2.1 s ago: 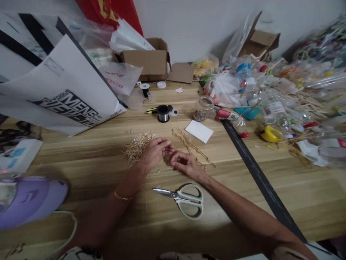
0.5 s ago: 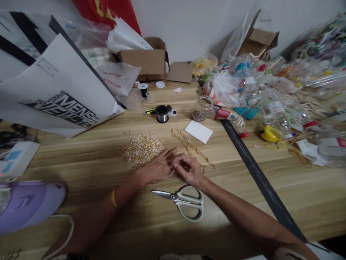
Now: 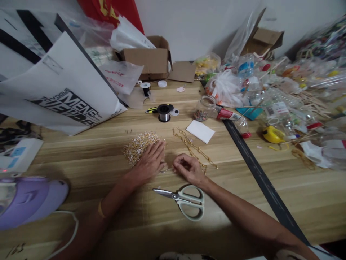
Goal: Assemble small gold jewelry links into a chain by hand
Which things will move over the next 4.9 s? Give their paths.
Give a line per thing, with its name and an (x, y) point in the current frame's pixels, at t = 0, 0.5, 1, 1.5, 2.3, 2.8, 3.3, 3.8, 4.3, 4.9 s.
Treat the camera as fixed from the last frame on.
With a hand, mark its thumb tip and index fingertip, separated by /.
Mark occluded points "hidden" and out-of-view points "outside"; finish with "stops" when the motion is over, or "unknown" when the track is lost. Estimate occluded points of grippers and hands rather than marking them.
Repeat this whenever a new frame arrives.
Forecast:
left hand: (165, 163)/(168, 149) (174, 169)/(176, 168) (174, 168)/(171, 171) (174, 167)/(168, 170) (173, 166)/(168, 169) (175, 169)/(169, 172) (174, 168)/(169, 172) (175, 171)/(171, 171) (175, 171)/(169, 172) (172, 169)/(168, 170)

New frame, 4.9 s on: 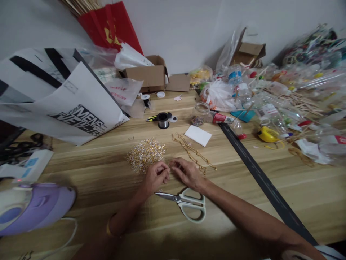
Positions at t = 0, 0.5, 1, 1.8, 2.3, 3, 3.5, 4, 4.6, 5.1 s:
right hand: (173, 169)/(170, 165) (172, 170)/(171, 172) (172, 165)/(173, 168) (172, 168)/(171, 169) (172, 168)/(172, 166) (172, 167)/(172, 170) (172, 168)/(172, 171) (171, 170)/(170, 171) (171, 168)/(171, 172) (171, 167)/(173, 172)

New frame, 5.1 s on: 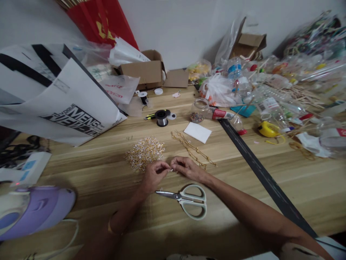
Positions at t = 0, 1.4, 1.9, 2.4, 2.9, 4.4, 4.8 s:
left hand: (170, 170)/(170, 170) (169, 166)/(168, 170) (169, 166)/(167, 170) (168, 163)/(166, 167) (166, 161)/(164, 165) (170, 164)/(169, 168) (174, 165)/(171, 167)

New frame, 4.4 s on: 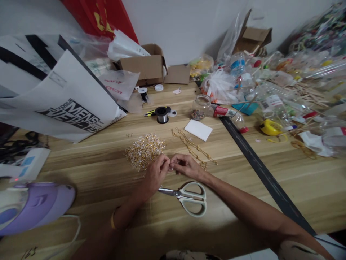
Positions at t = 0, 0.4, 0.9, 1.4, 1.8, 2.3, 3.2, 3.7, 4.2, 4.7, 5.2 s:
left hand: (170, 162)/(169, 165) (174, 163)/(171, 165) (176, 168)/(173, 168) (173, 165)/(171, 167) (171, 163)/(170, 167) (169, 165)/(167, 169) (172, 166)/(170, 171) (174, 166)/(169, 173) (175, 169)/(172, 174) stops
right hand: (169, 166)/(171, 168) (173, 161)/(174, 164) (171, 165)/(173, 167) (171, 163)/(171, 163) (170, 165)/(171, 166) (171, 162)/(173, 164) (173, 164)/(173, 167) (174, 162)/(173, 158) (172, 164)/(172, 164) stops

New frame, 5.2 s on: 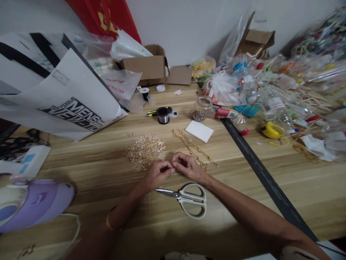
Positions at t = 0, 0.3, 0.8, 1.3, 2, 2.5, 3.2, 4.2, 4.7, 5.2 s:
left hand: (174, 170)/(171, 176) (173, 172)/(171, 176) (170, 171)/(168, 176) (170, 171)/(170, 176) (171, 167)/(170, 173) (170, 169)/(169, 171) (170, 168)/(170, 169) (170, 165)/(169, 165) stops
right hand: (172, 164)/(174, 166) (171, 166)/(174, 168) (169, 168)/(172, 168) (169, 168)/(172, 169) (170, 169)/(173, 171) (171, 173)/(170, 174) (171, 164)/(173, 167) (170, 165)/(171, 168) (171, 161)/(173, 164) (172, 161)/(174, 164)

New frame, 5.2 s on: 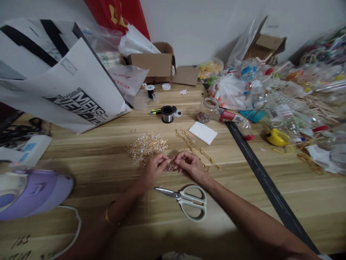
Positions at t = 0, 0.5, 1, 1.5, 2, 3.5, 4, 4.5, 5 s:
left hand: (172, 162)/(170, 164) (172, 159)/(170, 164) (171, 158)/(168, 163) (168, 155)/(166, 160) (168, 155)/(165, 159) (171, 164)/(170, 166) (171, 166)/(170, 166) stops

